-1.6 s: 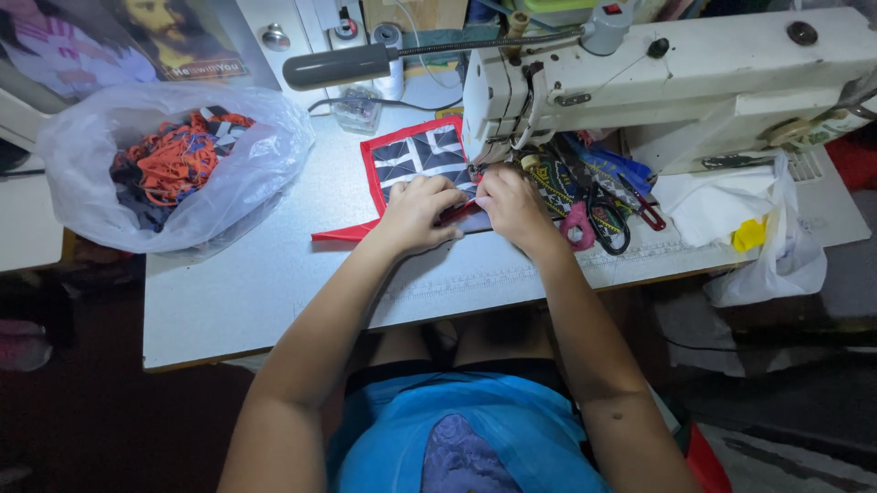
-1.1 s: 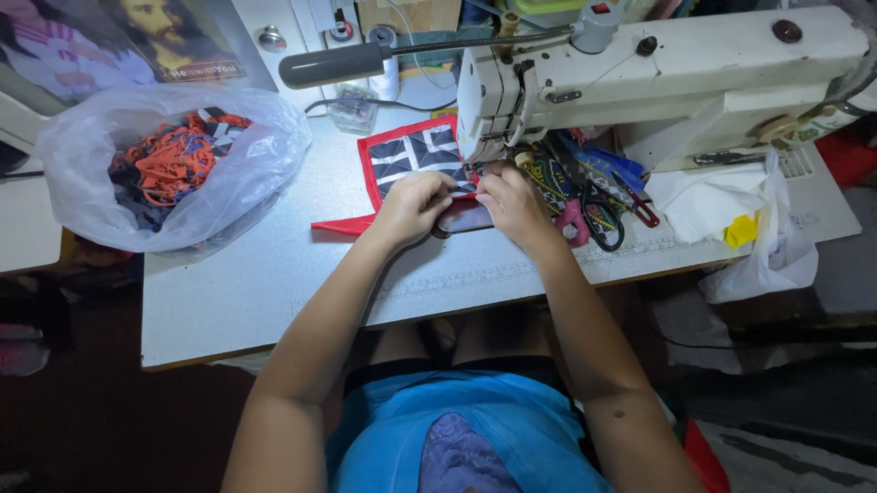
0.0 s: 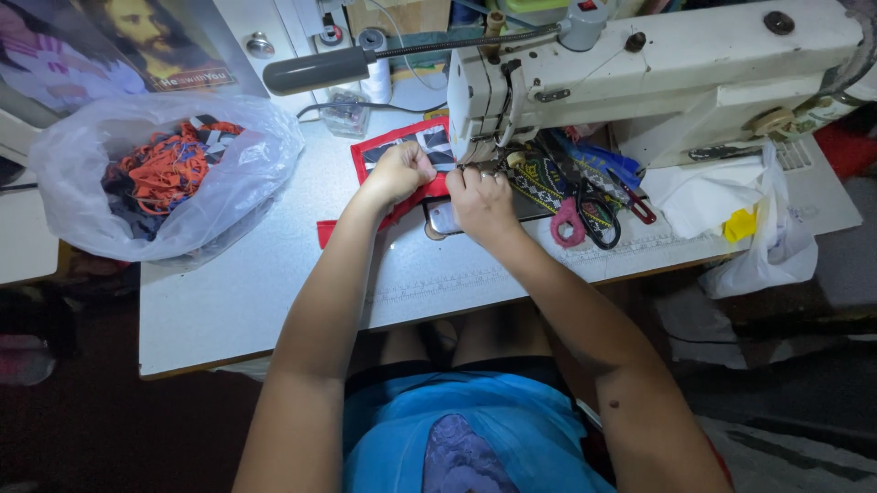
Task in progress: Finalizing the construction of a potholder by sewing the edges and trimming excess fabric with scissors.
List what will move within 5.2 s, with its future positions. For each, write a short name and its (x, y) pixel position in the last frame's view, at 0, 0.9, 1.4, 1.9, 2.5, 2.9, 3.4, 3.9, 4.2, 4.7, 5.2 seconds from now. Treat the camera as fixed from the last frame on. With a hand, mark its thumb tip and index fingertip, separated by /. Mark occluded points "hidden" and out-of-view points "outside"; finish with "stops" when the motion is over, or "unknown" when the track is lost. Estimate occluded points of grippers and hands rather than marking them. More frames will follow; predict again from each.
left hand: (431, 174)/(431, 173) (445, 208)/(458, 199) (449, 218)/(447, 204) (455, 218)/(453, 221) (463, 231)/(457, 209) (460, 233)/(465, 207) (449, 205)/(439, 209) (428, 220)/(428, 213) (424, 209)/(418, 208) (429, 209)/(429, 200) (432, 208)/(452, 206)
right hand: (461, 185)/(458, 177) (482, 213)/(475, 193) (478, 190)/(473, 189) (475, 212)/(471, 200) (476, 211)/(471, 194) (473, 210)/(467, 197) (471, 206)/(469, 200) (469, 206)/(473, 202) (469, 202)/(474, 201) stops

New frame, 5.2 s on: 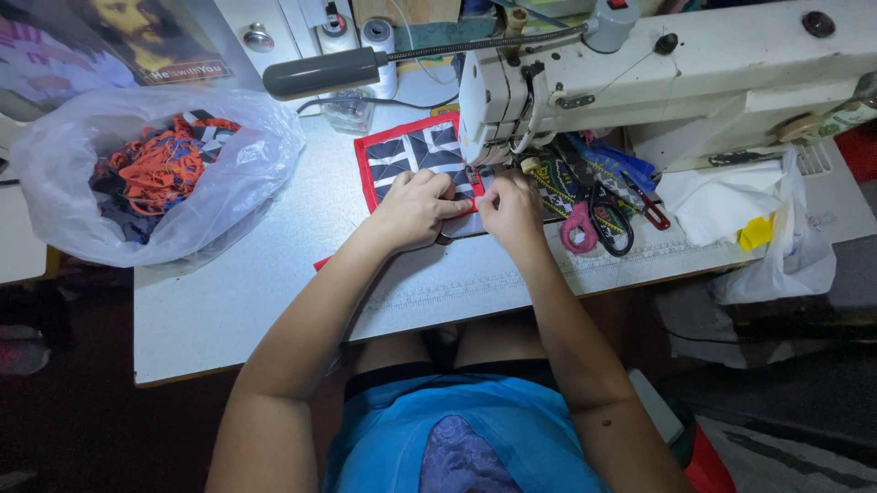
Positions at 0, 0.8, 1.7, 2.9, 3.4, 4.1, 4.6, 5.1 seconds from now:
black-and-white quilted potholder with red binding: (417, 170) (416, 168) (416, 165) (413, 151) (414, 151) (412, 145) (410, 149) (408, 175)
left hand: (442, 210)/(462, 209) (442, 209)/(466, 202) (445, 207)/(469, 201) (441, 193)/(467, 184) (441, 194)/(463, 185) (441, 187)/(462, 177) (423, 181)/(442, 163) (453, 213)/(445, 176)
right hand: (485, 204)/(490, 201) (498, 211)/(482, 207) (502, 214)/(484, 205) (499, 200)/(479, 187) stops

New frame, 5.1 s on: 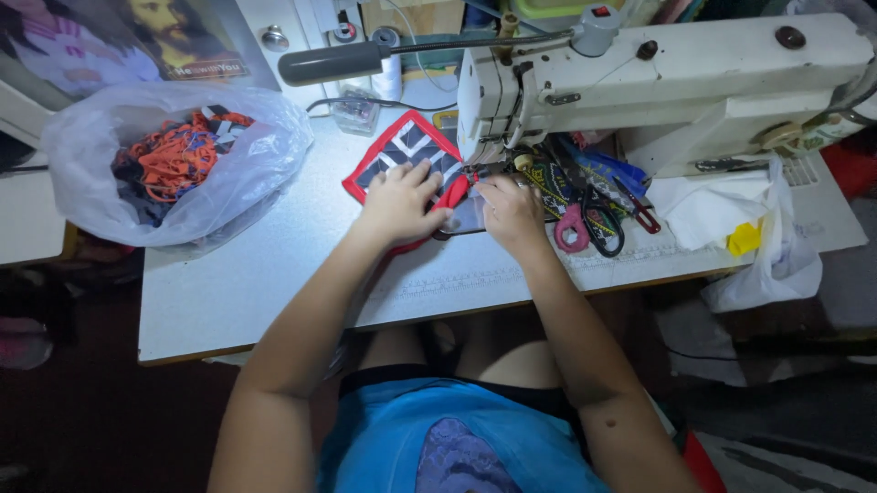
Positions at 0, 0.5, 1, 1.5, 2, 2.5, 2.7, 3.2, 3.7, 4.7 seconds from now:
black-and-white quilted potholder with red binding: (407, 174) (429, 221) (436, 228) stops
left hand: (448, 210)/(442, 177) (470, 246)/(451, 208) (407, 191)/(395, 185) (397, 192)/(398, 191) (390, 200)/(401, 196) (384, 198)/(395, 196) (383, 197)/(394, 194) (432, 213)/(440, 203) (477, 262)/(489, 239) (463, 283)/(473, 278)
right hand: (493, 199)/(474, 188) (491, 202)/(482, 186) (485, 243)/(482, 219) (486, 242)/(484, 219) (487, 242)/(486, 220) (512, 166)/(529, 158) (513, 165)/(526, 158) (504, 261)/(505, 243) (512, 273)/(508, 259) (491, 294)/(504, 277)

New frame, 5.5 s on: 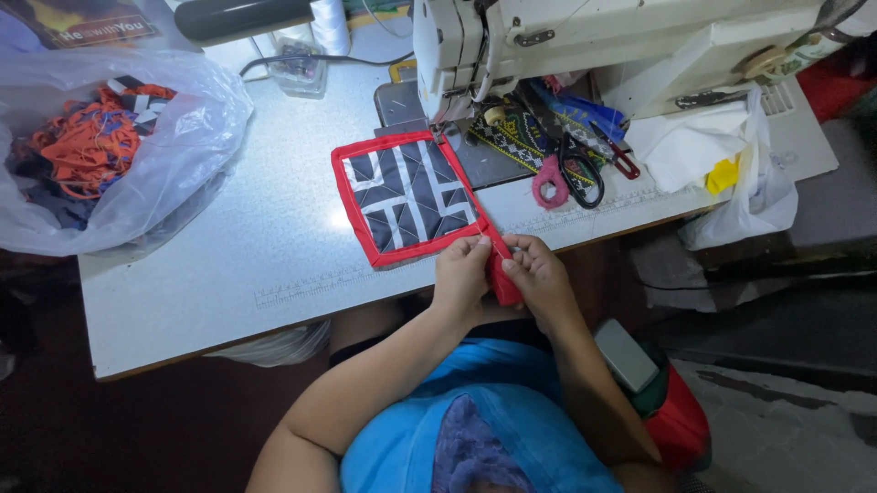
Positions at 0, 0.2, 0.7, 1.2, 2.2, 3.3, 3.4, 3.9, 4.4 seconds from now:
left hand: (489, 238)/(496, 241) (490, 239)/(494, 244) (460, 235)/(467, 216) (469, 256)/(472, 227) (467, 281)/(468, 253) (445, 240)/(459, 215) (444, 243)/(457, 218) (424, 235)/(453, 224) (433, 236)/(457, 238)
right hand: (504, 260)/(505, 244) (502, 247)/(509, 231) (488, 231)/(486, 216) (492, 245)/(491, 226) (490, 264)/(474, 250) (485, 266)/(467, 245) (481, 269)/(465, 245) (482, 262)/(467, 247) (476, 262)/(472, 237)

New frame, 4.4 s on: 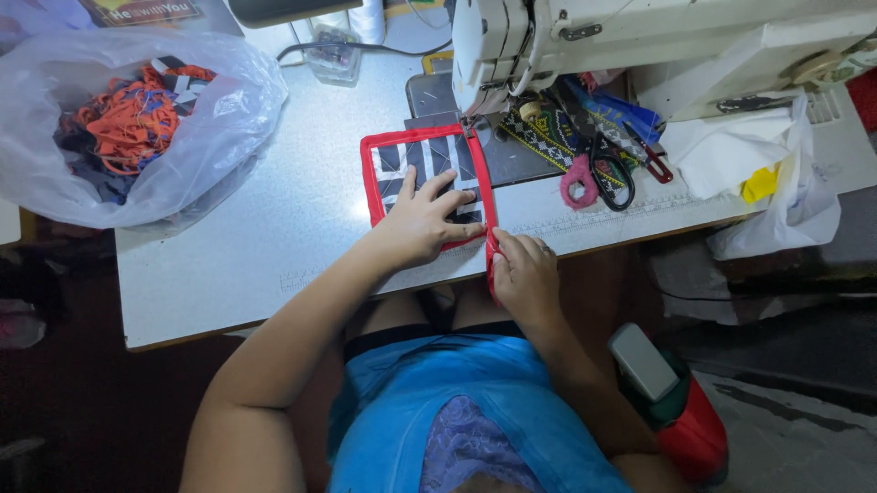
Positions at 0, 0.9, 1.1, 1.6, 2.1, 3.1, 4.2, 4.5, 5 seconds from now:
left hand: (457, 226)/(481, 229) (474, 233)/(473, 234) (476, 234)/(479, 233) (475, 242)/(486, 237) (479, 268)/(491, 235) (479, 283)/(489, 247) (476, 291)/(487, 251) stops
right hand: (498, 254)/(495, 229) (502, 262)/(507, 254) (502, 256)/(502, 255) (495, 255)/(497, 253) (498, 252)/(494, 234) (498, 261)/(484, 253) (493, 270)/(482, 243) stops

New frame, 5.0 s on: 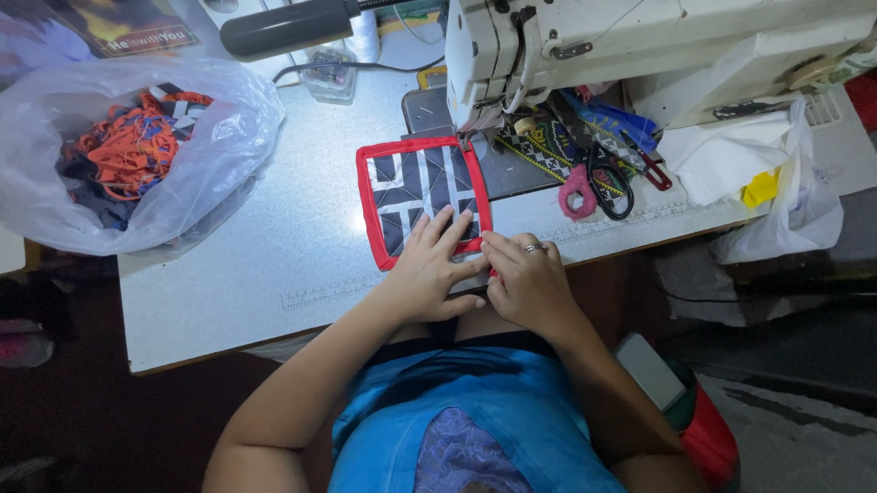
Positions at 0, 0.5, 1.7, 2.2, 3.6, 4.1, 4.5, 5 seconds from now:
black-and-white quilted potholder with red binding: (423, 199) (420, 182) (406, 125) (405, 123) stops
left hand: (483, 305)/(490, 261) (483, 285)/(490, 241) (468, 222)/(471, 175) (466, 213)/(469, 167) (472, 175)/(472, 161) (484, 182)/(476, 175) (479, 176)/(480, 167) (483, 180)/(474, 164)
right hand: (495, 277)/(487, 259) (497, 262)/(487, 244) (480, 201)/(469, 180) (481, 191)/(466, 166) (495, 188)/(488, 174) (498, 193)/(494, 179) (497, 192)/(489, 184) (502, 198)/(493, 185)

